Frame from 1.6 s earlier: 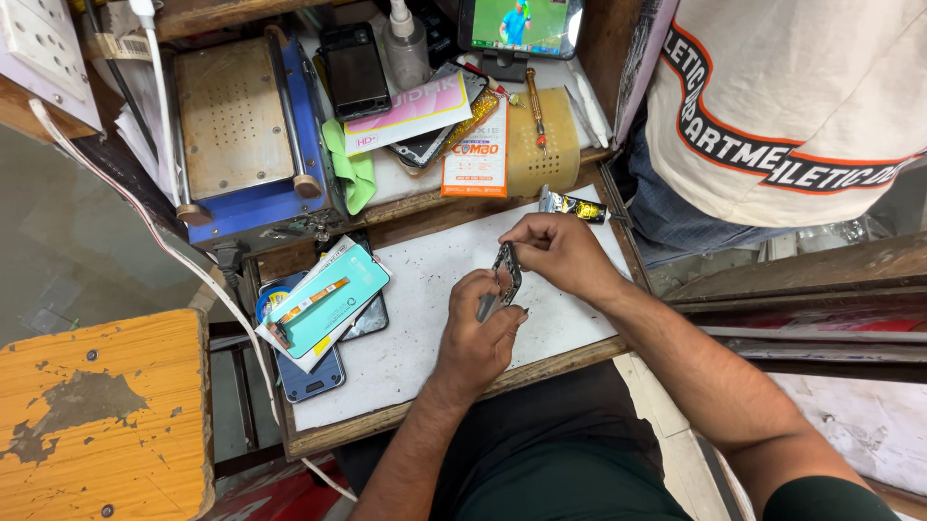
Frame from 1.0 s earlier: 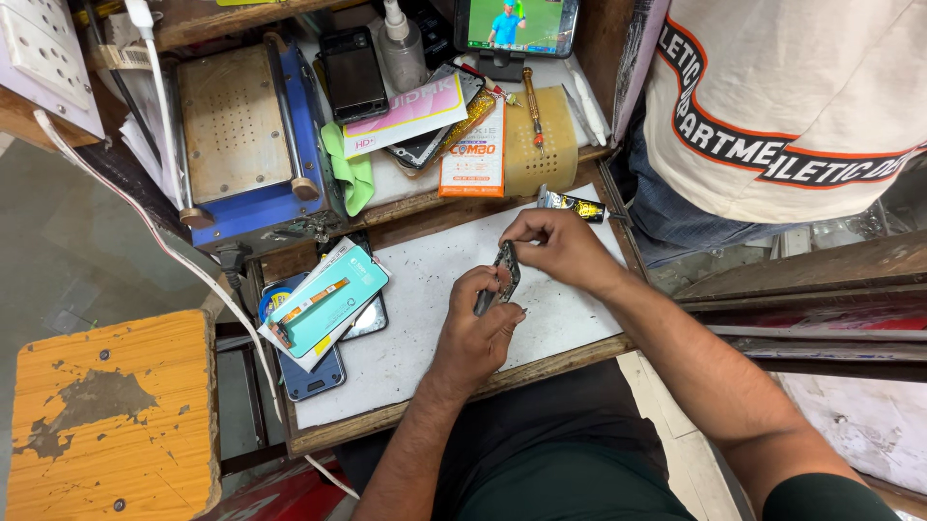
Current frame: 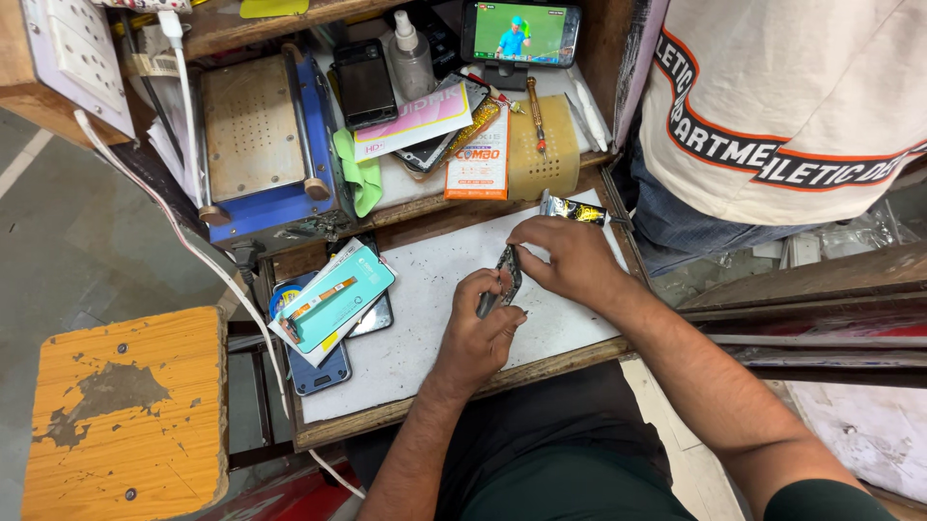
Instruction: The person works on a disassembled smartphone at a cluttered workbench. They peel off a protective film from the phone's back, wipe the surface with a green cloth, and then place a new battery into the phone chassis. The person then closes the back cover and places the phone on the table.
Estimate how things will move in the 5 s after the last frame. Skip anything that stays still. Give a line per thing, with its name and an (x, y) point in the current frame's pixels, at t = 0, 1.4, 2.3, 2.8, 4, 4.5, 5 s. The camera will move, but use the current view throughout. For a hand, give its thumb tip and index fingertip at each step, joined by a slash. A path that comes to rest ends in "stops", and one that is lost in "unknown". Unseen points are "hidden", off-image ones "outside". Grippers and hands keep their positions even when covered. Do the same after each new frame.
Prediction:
black and silver phone chassis: (508, 275) (488, 269) (451, 282) (453, 253) stops
left hand: (523, 319)/(518, 318) (505, 309)/(503, 308) (439, 265)/(435, 267) (460, 249)/(454, 244) stops
right hand: (521, 253)/(517, 239) (496, 254)/(484, 238) (466, 258)/(451, 233) stops

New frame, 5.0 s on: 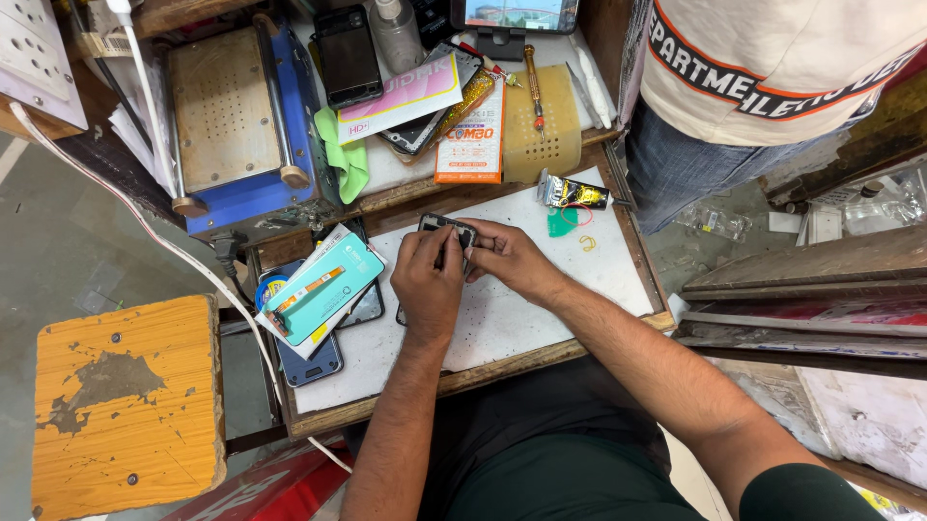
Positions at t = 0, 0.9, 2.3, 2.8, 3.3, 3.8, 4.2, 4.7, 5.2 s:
black and silver phone chassis: (446, 237) (434, 239) (452, 275) (463, 274) (451, 272) (453, 271) (454, 271) (454, 270) (461, 269)
left hand: (454, 235)/(448, 226) (473, 239)/(471, 230) (454, 291)/(447, 283) (472, 298)/(464, 290) (456, 295)/(450, 289) (457, 295)/(451, 289) (458, 294)/(451, 288) (460, 294)/(451, 287) (466, 294)/(456, 287)
right hand: (463, 247)/(446, 218) (461, 266)/(446, 214) (479, 258)/(461, 228) (482, 250)/(469, 239) (481, 269)/(460, 231) (484, 273)/(463, 232) (483, 269)/(462, 229) (482, 269)/(461, 229) (488, 239)/(470, 238)

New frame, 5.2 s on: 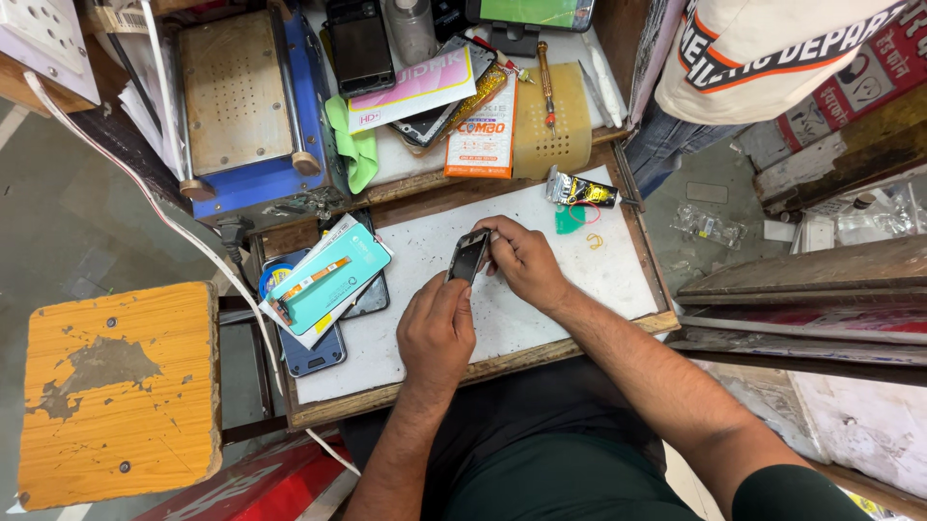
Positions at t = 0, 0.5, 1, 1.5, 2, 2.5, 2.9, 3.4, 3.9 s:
black and silver phone chassis: (466, 263) (449, 276) (486, 292) stops
left hand: (468, 290)/(460, 282) (448, 277)/(446, 272) (437, 281)/(436, 273) (451, 252)/(450, 244) (455, 253)/(454, 247) (457, 251)/(454, 245) (452, 253)/(458, 244) (457, 255)/(462, 249) (464, 257)/(463, 253)
right hand: (492, 235)/(474, 234) (481, 266)/(459, 209) (506, 272)/(486, 243) (520, 354)/(506, 283) (528, 359)/(503, 285) (526, 355)/(503, 284) stops

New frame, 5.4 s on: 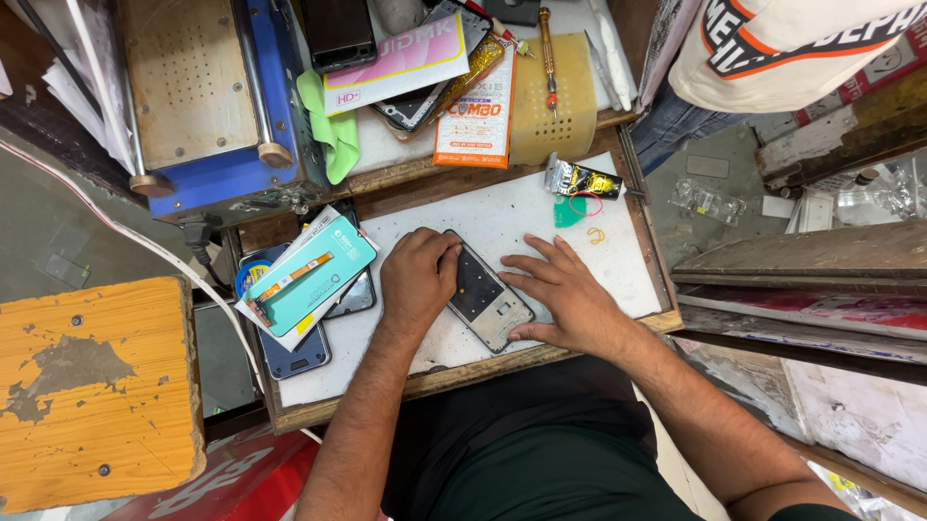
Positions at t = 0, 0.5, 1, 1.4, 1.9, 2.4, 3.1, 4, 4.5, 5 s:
black and silver phone chassis: (479, 291) (479, 291) (479, 291) (479, 291) (465, 286) (485, 242) (491, 239) (497, 237) stops
green cloth: (330, 130) (330, 130) (330, 130) (330, 130) (330, 130) (332, 109) (398, 176) (548, 295) (550, 303) (549, 338)
left hand: (456, 247)/(456, 242) (447, 229)/(445, 225) (444, 225)/(442, 224) (401, 256)/(403, 243) (408, 286)/(395, 269) (371, 135)/(364, 120) (396, 180)/(386, 173) (534, 286)/(540, 268) (539, 298)/(544, 284) (541, 319)/(545, 314)
right hand: (512, 345)/(500, 276) (512, 341)/(502, 277) (513, 335)/(502, 272) (508, 327)/(499, 264) (460, 280)/(446, 191) (486, 171)/(443, 177) (503, 169)/(455, 155) (512, 165)/(467, 150) (508, 170)/(461, 160) (520, 171)/(472, 159)

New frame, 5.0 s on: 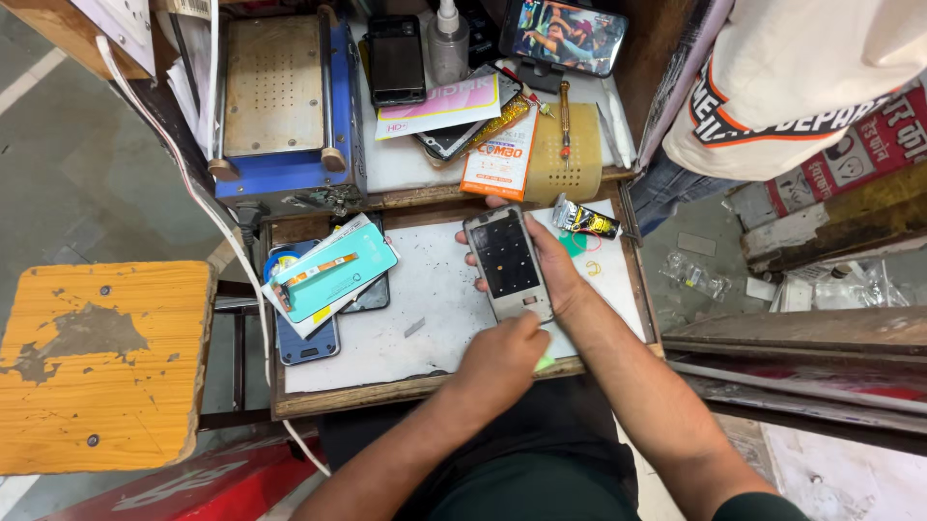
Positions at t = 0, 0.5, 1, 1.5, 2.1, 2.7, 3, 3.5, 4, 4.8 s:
black and silver phone chassis: (507, 265) (511, 277) (507, 276) (507, 276) (506, 267) (519, 251) (528, 251) (527, 252) (523, 252) (518, 254)
green cloth: (543, 360) (444, 329) (433, 308) (478, 236) (481, 230) (461, 308) (451, 350) (498, 301) (515, 308) (499, 314)
left hand: (535, 349)/(540, 344) (431, 320)/(427, 306) (422, 297)/(421, 284) (470, 233)/(466, 228) (478, 239)/(477, 241) (488, 301)/(492, 293) (452, 326)/(449, 317) (494, 317)/(494, 305) (502, 328)/(511, 313) (474, 292)/(475, 282)
right hand: (530, 211)/(488, 197) (532, 216)/(486, 204) (534, 215)/(472, 212) (533, 225)/(484, 220) (523, 227)/(488, 207) (548, 213)/(512, 187) (561, 204)/(523, 182) (570, 210)/(522, 183) (566, 214)/(520, 186) (559, 218)/(511, 189)

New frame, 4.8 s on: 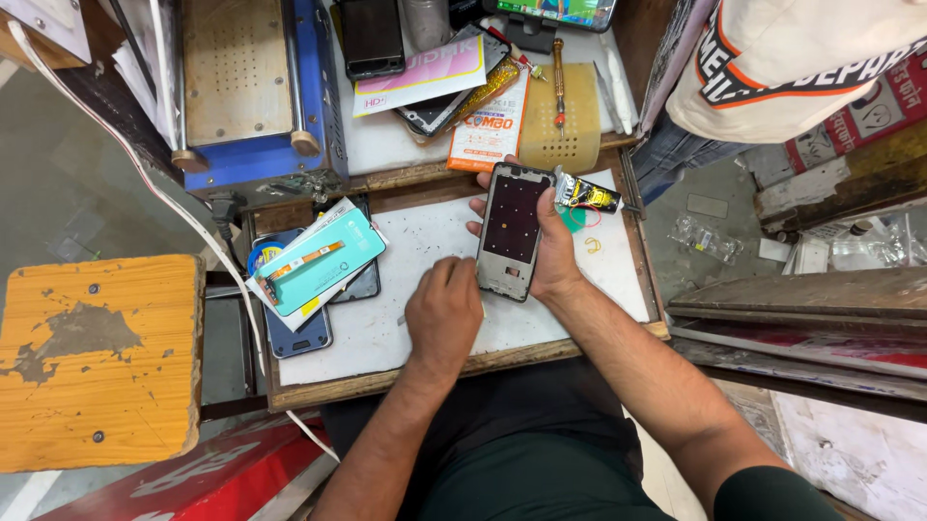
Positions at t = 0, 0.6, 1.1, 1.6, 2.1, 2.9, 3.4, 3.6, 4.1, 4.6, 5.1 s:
black and silver phone chassis: (514, 232) (504, 239) (502, 246) (504, 246) (504, 243) (501, 250) (490, 251) (489, 254) (486, 270) (499, 265) (501, 244)
green cloth: (493, 295) (479, 301) (397, 276) (356, 309) (351, 357) stops
teal replacement screen with orange flex cable: (320, 260) (320, 260) (320, 260) (320, 260) (320, 260) (320, 260) (339, 249) (340, 248) (402, 234) (410, 254) (410, 245)
left hand: (470, 272)/(471, 262) (472, 263)/(467, 259) (380, 253)/(376, 244) (384, 333)/(375, 308) (473, 263)/(467, 272) (436, 263)/(415, 246) (345, 289)/(315, 223) (344, 290)/(313, 221) (407, 270)/(370, 203) (341, 240)/(381, 236) (395, 272)/(405, 235)
right hand: (556, 192)/(505, 161) (539, 200)/(488, 177) (537, 187)/(486, 179) (546, 186)/(488, 179) (544, 186)/(487, 176) (544, 187)/(482, 179) (526, 188)/(479, 177) (520, 190)/(472, 183) (513, 200)/(446, 207) (522, 192)/(453, 205) (549, 180)/(505, 154)

